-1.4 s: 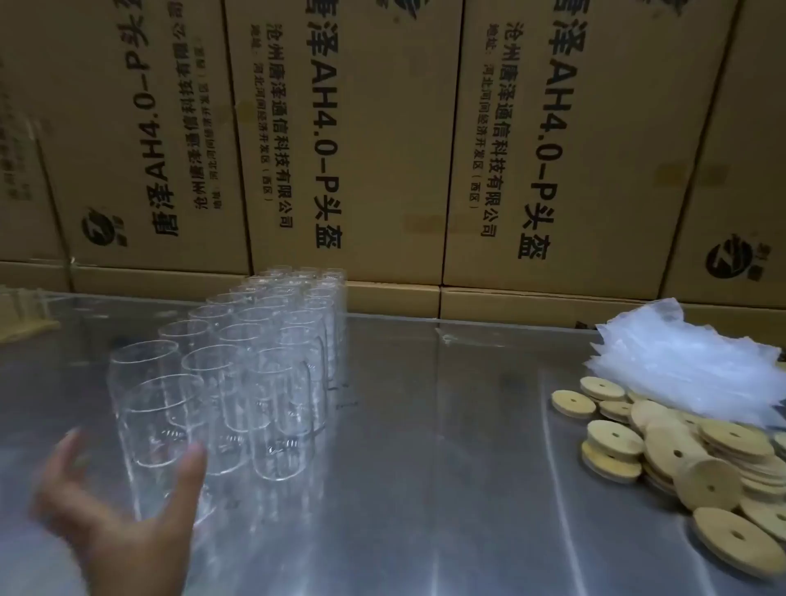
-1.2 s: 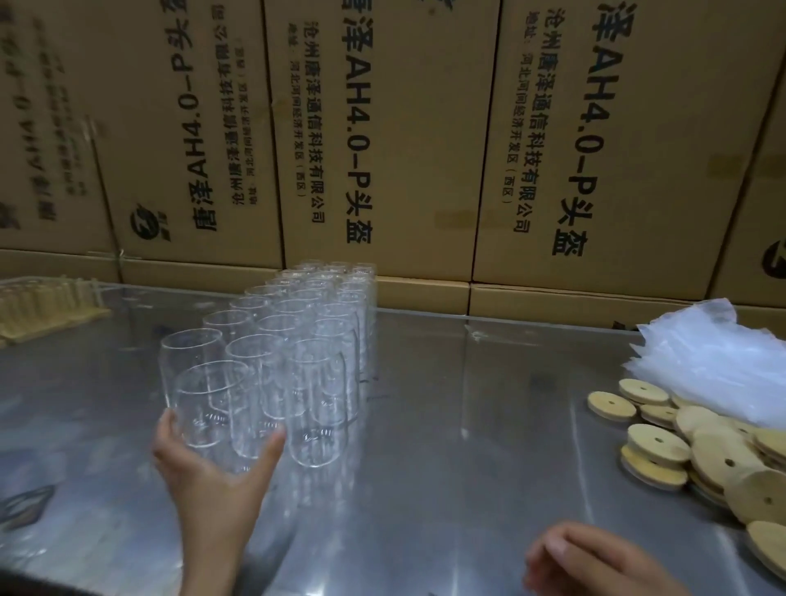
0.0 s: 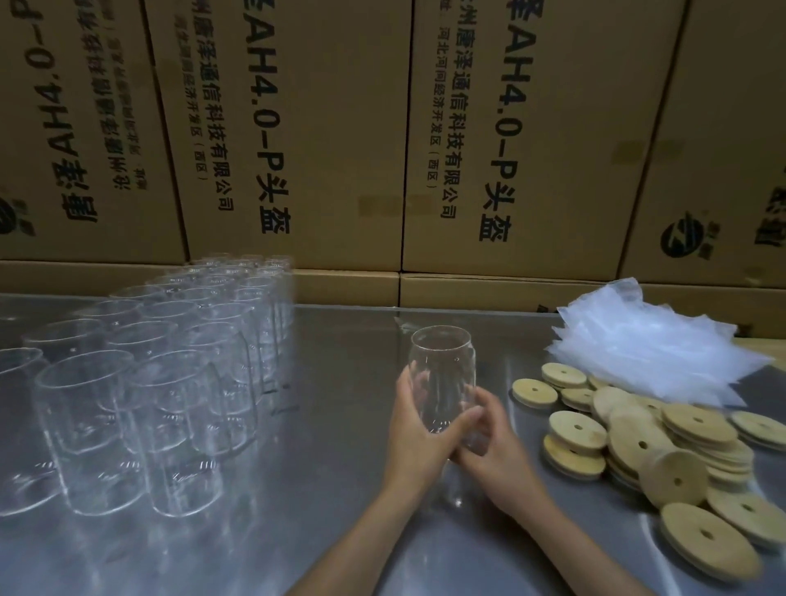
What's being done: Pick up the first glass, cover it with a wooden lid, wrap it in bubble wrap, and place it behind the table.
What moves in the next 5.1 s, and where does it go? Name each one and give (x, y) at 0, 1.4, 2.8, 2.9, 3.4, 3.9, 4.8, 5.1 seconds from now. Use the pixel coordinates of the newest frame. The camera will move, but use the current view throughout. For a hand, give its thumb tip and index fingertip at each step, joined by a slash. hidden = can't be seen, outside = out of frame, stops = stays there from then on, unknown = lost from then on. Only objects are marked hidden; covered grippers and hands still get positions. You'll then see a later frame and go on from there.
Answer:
clear drinking glass: (442, 379) (449, 395) (449, 399) (452, 399) (455, 401) (456, 401) (462, 409) (462, 409)
round wooden lid: (577, 429) (542, 390) (450, 341) (460, 339) stops
bubble wrap bag: hidden hidden hidden hidden hidden (638, 337) (412, 359) (441, 353)
left hand: (486, 415)/(422, 360) (453, 459)/(427, 408) (452, 461)/(424, 408) (452, 463)/(426, 409) (453, 459)/(428, 406) (455, 457)/(427, 405) (366, 353)/(317, 308) (439, 432)/(433, 350)
right hand: (447, 450)/(462, 394) (531, 390)/(531, 375) (439, 356)/(434, 325) (465, 338)/(460, 308) (593, 358)/(608, 332) (601, 349)/(605, 357) (477, 343)/(474, 343) (502, 351)/(485, 335)

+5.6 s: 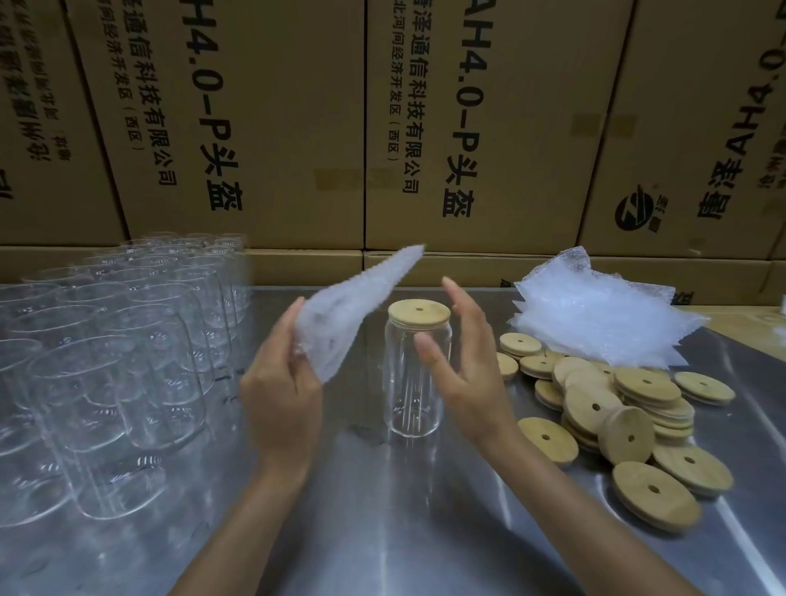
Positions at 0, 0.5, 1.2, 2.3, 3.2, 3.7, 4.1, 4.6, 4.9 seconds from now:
clear drinking glass: (415, 375) (447, 371) (415, 375) (412, 374) (424, 389) (387, 345) (449, 363) (464, 375) (458, 399)
round wooden lid: (419, 312) (492, 324) (486, 366) (474, 389) (479, 387) (428, 298) (495, 330) (499, 319) (463, 332)
bubble wrap bag: (344, 310) (317, 383) (318, 381) (350, 341) (419, 376) (378, 344) (424, 358) (454, 379) (446, 393)
left hand: (291, 347)/(296, 300) (353, 393)/(328, 437) (339, 350)/(345, 357) (443, 400)/(433, 350) (371, 350)/(378, 338) (333, 339)/(368, 337) (401, 367)/(391, 361) (456, 437)/(445, 393) (473, 436)/(460, 367)
right hand: (413, 335)/(435, 277) (447, 356)/(491, 307) (435, 365)/(454, 350) (445, 360)/(430, 360) (461, 355)/(433, 346) (505, 316)/(509, 315) (403, 376)/(374, 366) (491, 321)/(465, 312) (442, 368)/(432, 329)

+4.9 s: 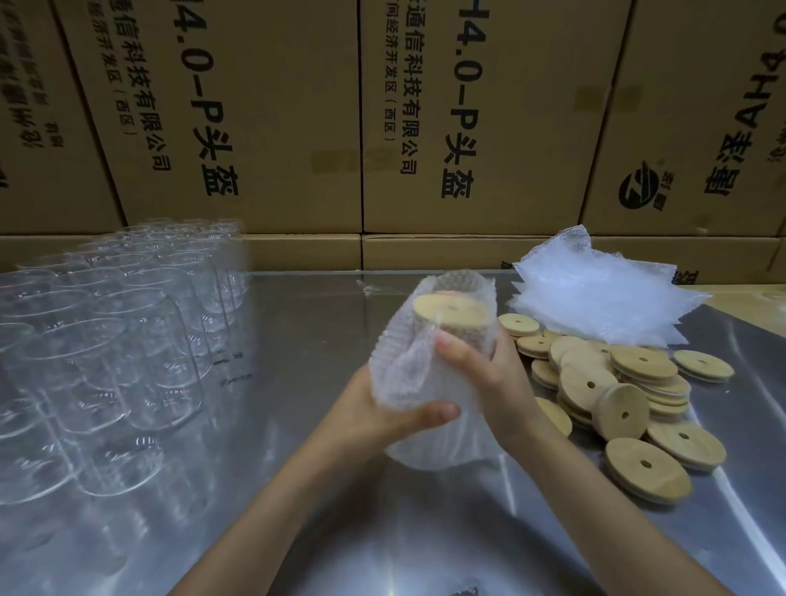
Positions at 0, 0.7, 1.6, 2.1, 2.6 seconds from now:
clear drinking glass: (442, 375) (383, 373) (326, 281) (307, 258) (300, 254)
round wooden lid: (452, 310) (383, 319) (321, 246) (306, 230) (297, 226)
bubble wrap bag: (436, 371) (386, 385) (333, 278) (310, 256) (302, 252)
left hand: (462, 413)/(450, 346) (427, 355)/(403, 296) (364, 309)/(322, 283) (327, 275)/(289, 262) (318, 270)/(282, 258)
right hand: (430, 346)/(423, 309) (399, 361)/(384, 300) (350, 368)/(392, 309) (336, 375)/(359, 319) (365, 383)/(364, 377)

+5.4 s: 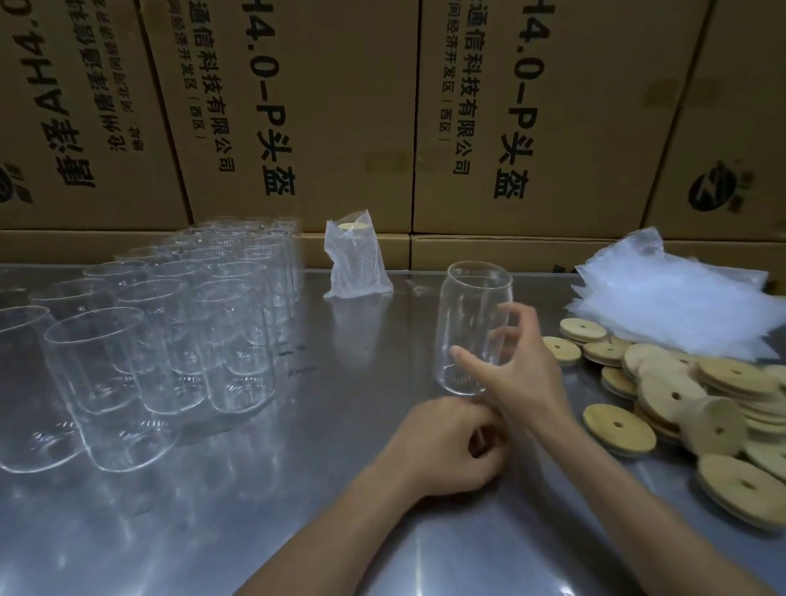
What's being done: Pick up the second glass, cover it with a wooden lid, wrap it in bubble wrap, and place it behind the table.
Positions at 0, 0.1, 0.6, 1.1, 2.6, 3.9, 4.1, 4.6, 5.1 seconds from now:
clear drinking glass: (472, 328) (492, 335) (477, 350) (479, 351) (482, 359) (487, 362) stops
round wooden lid: (559, 350) (559, 350) (559, 350) (556, 347) (485, 294) (492, 297) stops
bubble wrap bag: hidden hidden hidden hidden hidden (664, 297) (665, 297) (657, 298) (602, 245)
left hand: (497, 439)/(499, 434) (496, 424)/(495, 426) (479, 397)/(434, 337) (484, 397)/(455, 347) (492, 409)/(464, 359) (505, 414)/(472, 371) (506, 414)/(472, 370) (507, 414)/(471, 368) (507, 415)/(478, 368)
right hand: (448, 350)/(493, 305) (470, 356)/(513, 312) (512, 328)/(512, 319) (525, 360)/(544, 345) (474, 302)/(465, 287) (627, 332)/(652, 331) (625, 333)/(646, 341) (623, 335)/(646, 342) (617, 212)/(616, 235)

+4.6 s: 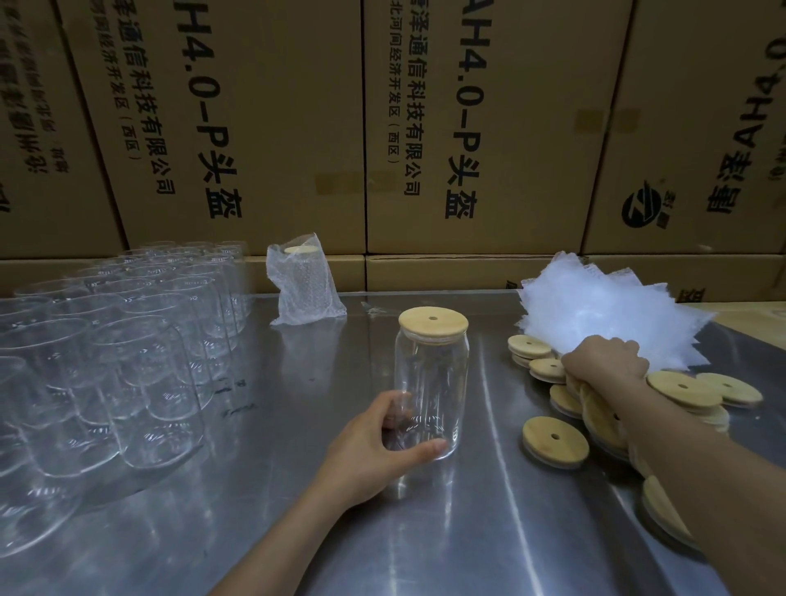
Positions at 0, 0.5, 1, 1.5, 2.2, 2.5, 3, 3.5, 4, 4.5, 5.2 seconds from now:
clear drinking glass: (430, 392) (429, 392) (432, 397) (427, 392) (494, 349) (489, 344) (468, 351) (448, 367) (435, 379) (433, 383) (429, 378)
round wooden lid: (432, 323) (432, 323) (429, 322) (427, 321) (563, 337) (554, 347) (529, 364) (507, 374) (493, 379) (488, 372) (491, 382)
bubble wrap bag: (596, 313) (538, 266) (397, 243) (339, 323) (349, 402) (336, 400) (322, 402) (304, 405) (316, 406) (319, 401) (375, 377)
left hand: (449, 447)/(417, 396) (449, 449)/(423, 398) (400, 366)/(318, 306) (324, 351)/(310, 331) (309, 367)/(293, 343) (360, 445)/(400, 424) (364, 387)/(328, 408) (415, 432)/(372, 407) (374, 392)/(376, 398) (375, 364)/(378, 358) (300, 350)/(266, 353)
right hand: (567, 352)/(589, 357) (548, 234)/(550, 256) (442, 236)/(443, 242) (400, 353)/(423, 310) (526, 321)/(548, 329) (520, 327)/(539, 339) (506, 332)/(513, 342) (483, 345)/(483, 349) (483, 354)/(457, 369) (462, 362)/(459, 356) (471, 357)/(468, 358)

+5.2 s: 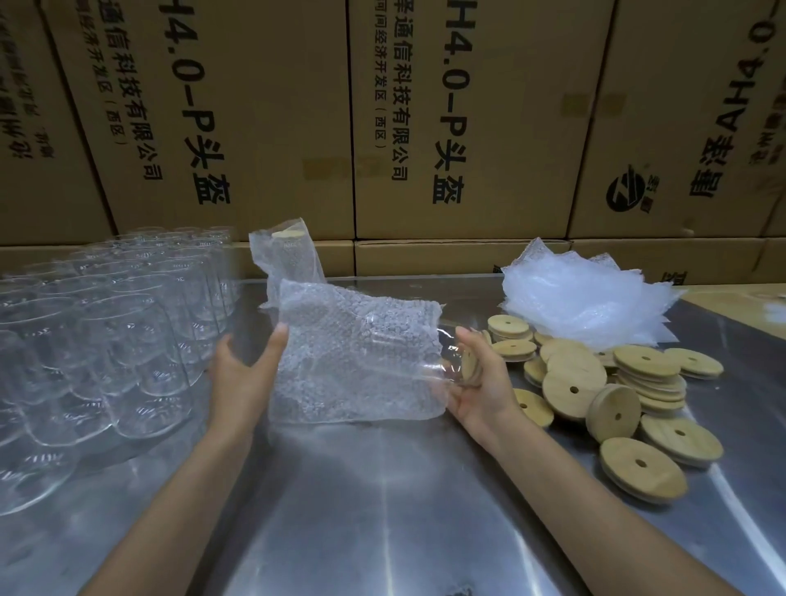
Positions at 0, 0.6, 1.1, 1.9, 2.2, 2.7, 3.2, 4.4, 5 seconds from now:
clear drinking glass: (405, 351) (399, 359) (401, 375) (355, 314) (410, 335) (436, 355) (400, 368) (364, 264) (343, 263)
round wooden lid: (467, 356) (459, 360) (459, 371) (387, 271) (450, 302) (487, 320) (409, 308) (367, 231) (342, 232)
bubble wrap bag: (356, 353) (383, 354) (391, 366) (362, 324) (402, 344) (423, 361) (398, 368) (365, 258) (347, 257)
left hand: (282, 326)/(251, 331) (341, 343)/(344, 340) (347, 352)/(344, 325) (304, 321)/(332, 312) (375, 348)/(346, 343) (424, 393)/(383, 346) (428, 403)/(401, 341) (373, 382)/(348, 372) (360, 369)/(346, 384)
right hand: (446, 332)/(443, 333) (438, 332)/(410, 328) (441, 333)/(416, 331) (469, 313)/(432, 328) (357, 368)/(340, 370) (474, 300)/(449, 305) (394, 341)/(415, 286) (344, 285)/(379, 275) (329, 281)/(363, 270)

